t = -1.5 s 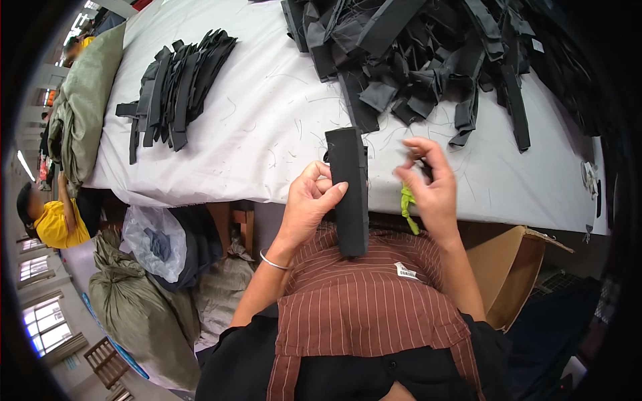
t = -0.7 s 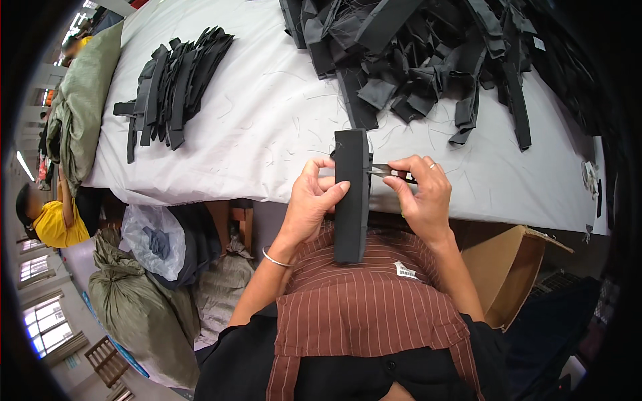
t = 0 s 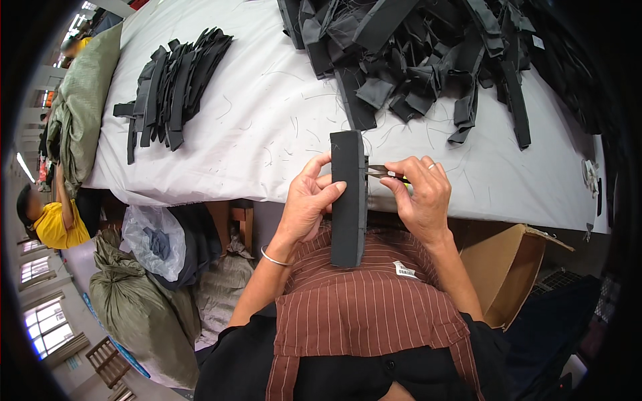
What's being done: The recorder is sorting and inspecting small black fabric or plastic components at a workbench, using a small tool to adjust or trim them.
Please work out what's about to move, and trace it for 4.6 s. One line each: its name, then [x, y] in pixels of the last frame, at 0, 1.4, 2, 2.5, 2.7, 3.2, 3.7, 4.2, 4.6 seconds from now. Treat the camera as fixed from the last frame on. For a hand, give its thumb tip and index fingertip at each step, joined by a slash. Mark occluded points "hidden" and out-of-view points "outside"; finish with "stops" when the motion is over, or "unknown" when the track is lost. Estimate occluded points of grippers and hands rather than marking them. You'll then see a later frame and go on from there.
black fabric strip: [348, 198] [354, 209] [355, 211] [352, 213] [351, 216] [340, 221] [339, 219] [340, 205] [340, 203]
thread snips with neon cord: [392, 174] [392, 154] [390, 157] [383, 162] [392, 159] [391, 160] [389, 160] [379, 165] [384, 169]
left hand: [343, 184]/[338, 156] [358, 196]/[354, 156] [358, 199]/[352, 159] [353, 201]/[351, 161] [350, 202]/[354, 163] [346, 205]/[355, 172] stops
right hand: [385, 177]/[393, 170] [388, 157]/[392, 145] [384, 162]/[390, 155] [384, 165]/[383, 154] [390, 165]/[374, 153] [396, 168]/[366, 162] [388, 166]/[378, 137] [382, 169]/[381, 161] [379, 166]/[378, 158]

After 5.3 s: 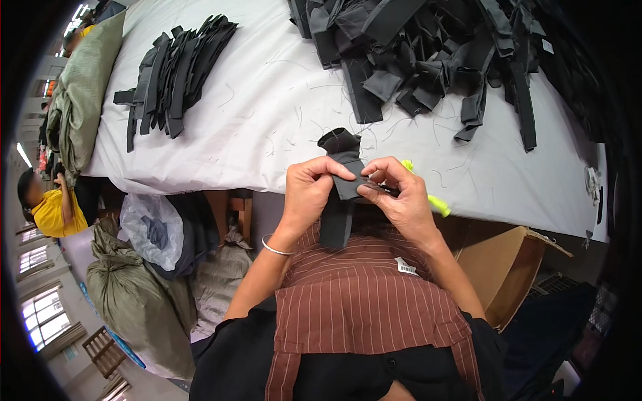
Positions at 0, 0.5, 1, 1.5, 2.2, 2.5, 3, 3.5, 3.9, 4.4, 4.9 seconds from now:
black fabric strip: [341, 190] [351, 186] [354, 181] [355, 186] [347, 186] [346, 186] [346, 187] [346, 187] [348, 187] [356, 182] [355, 197]
thread snips with neon cord: [381, 187] [379, 185] [376, 173] [373, 178] [391, 184] [390, 182] [390, 182] [389, 183] [398, 172] [391, 149] [404, 196]
left hand: [326, 181]/[350, 176] [350, 174]/[344, 140] [362, 188]/[352, 137] [359, 196]/[360, 147] [339, 194]/[348, 145] [339, 194]/[349, 146] [338, 193]/[350, 147] [338, 194]/[351, 148] [339, 196]/[350, 147] [347, 203]/[339, 134] [347, 170]/[350, 187]
right hand: [363, 189]/[367, 178] [355, 189]/[364, 179] [369, 176]/[375, 169] [370, 180]/[374, 171] [384, 189]/[389, 181] [384, 187]/[390, 179] [383, 185]/[390, 179] [383, 189]/[389, 180] [382, 181]/[390, 166] [369, 156]/[377, 155] [380, 183]/[379, 179]

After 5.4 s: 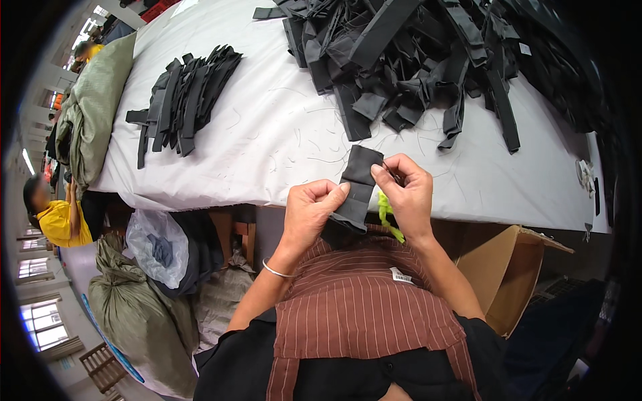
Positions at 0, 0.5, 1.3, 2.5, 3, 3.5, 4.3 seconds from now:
thread snips with neon cord: [393, 174] [376, 194] [385, 177] [366, 179] [364, 179] [364, 179] [380, 164]
left hand: [345, 185]/[343, 204] [330, 172]/[333, 190] [337, 179]/[334, 193] [343, 181]/[341, 200] [343, 181]/[341, 200] [342, 181]/[340, 199] [342, 180]/[340, 195]
right hand: [371, 169]/[378, 176] [369, 196]/[360, 185] [376, 180]/[377, 169] [368, 186]/[369, 177] [369, 188]/[368, 175] [370, 186]/[368, 175] [375, 172]/[372, 161]

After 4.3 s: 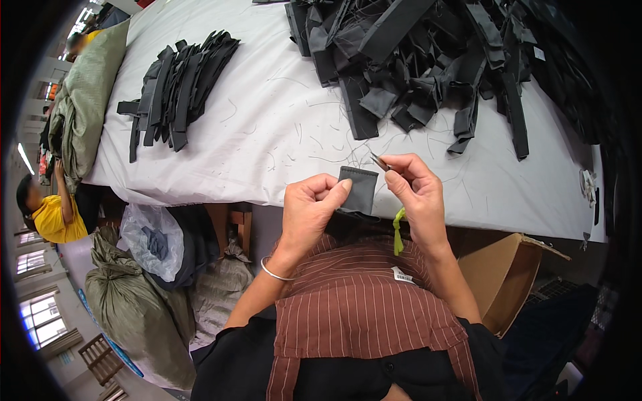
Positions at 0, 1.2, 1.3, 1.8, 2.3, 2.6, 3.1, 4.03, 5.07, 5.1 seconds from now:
black fabric strip: [357, 197] [349, 171] [349, 171] [350, 172] [346, 172] [339, 171] [341, 165] [349, 167] [351, 182] [352, 183]
thread snips with neon cord: [388, 167] [373, 204] [371, 204] [388, 203] [396, 189] [379, 217] [379, 212] [367, 188] [379, 173] [377, 177]
left hand: [346, 183]/[344, 198] [343, 197]/[340, 190] [343, 197]/[340, 190] [341, 195]/[337, 191] [337, 201]/[336, 196] [329, 195]/[325, 185] [341, 190]/[343, 174] [346, 202]/[346, 196] [349, 197]/[344, 162] [347, 190]/[333, 149]
right hand: [383, 176]/[380, 164] [368, 209]/[374, 202] [368, 209]/[374, 201] [385, 209]/[387, 198] [380, 195]/[383, 184] [364, 216]/[357, 208] [364, 211]/[362, 195] [359, 191]/[364, 177] [361, 177]/[362, 154] [360, 179]/[361, 154]

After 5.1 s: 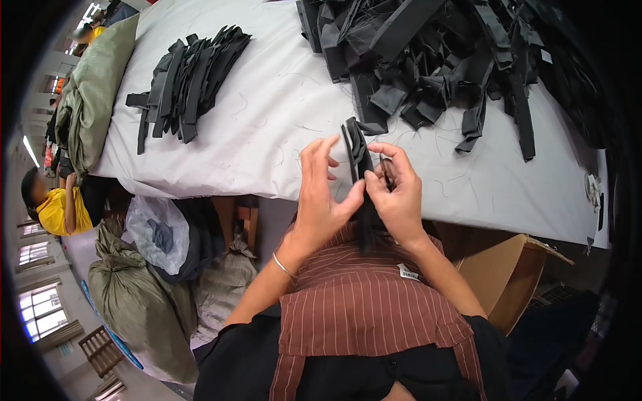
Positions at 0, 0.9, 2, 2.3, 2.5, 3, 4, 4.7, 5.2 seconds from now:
black fabric strip: [361, 178] [355, 174] [355, 175] [357, 174] [356, 174] [312, 174] [162, 88] stops
thread snips with neon cord: [386, 173] [411, 185] [385, 193] [386, 197] [387, 200] [389, 207] [366, 176] [380, 182] [450, 174]
black fabric strip: [405, 25] [405, 25] [405, 25] [405, 25] [405, 25] [405, 25] [405, 25] [405, 25] [371, 47]
left hand: [357, 186]/[343, 144] [359, 181]/[357, 154] [358, 185]/[359, 156] [360, 184]/[361, 155] [360, 185]/[361, 155] [316, 182]/[325, 156] [169, 92]/[148, 74] [409, 39]/[388, 1] [337, 81]/[347, 41]
right hand: [369, 175]/[371, 150] [400, 186]/[404, 171] [386, 197]/[393, 192] [375, 195]/[383, 190] [372, 196]/[380, 193] [388, 201]/[386, 197] [350, 184]/[340, 176] [367, 181]/[357, 177] [431, 167]/[426, 153]

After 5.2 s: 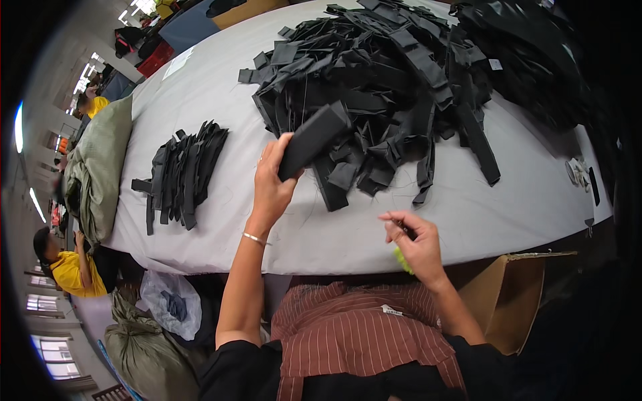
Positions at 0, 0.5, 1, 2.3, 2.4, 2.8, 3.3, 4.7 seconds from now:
thread snips with neon cord: [403, 230] [341, 194] [343, 229] [351, 252] [347, 255] [356, 243] [329, 262] [343, 223]
black fabric strip: [312, 140] [306, 225] [311, 257] [303, 241] [303, 243] [314, 246] [319, 244] [316, 258]
left hand: [296, 170]/[295, 136] [285, 239]/[300, 212] [301, 271]/[309, 241] [313, 257]/[318, 239] [316, 259]/[315, 237] [320, 267]/[322, 246] [329, 268]/[329, 254] [323, 279]/[326, 265]
right hand: [384, 228]/[379, 217] [335, 201]/[334, 187] [337, 230]/[338, 223] [332, 256]/[333, 253] [334, 256]/[338, 248] [344, 249]/[346, 239] [329, 261]/[333, 254] [339, 228]/[343, 221]

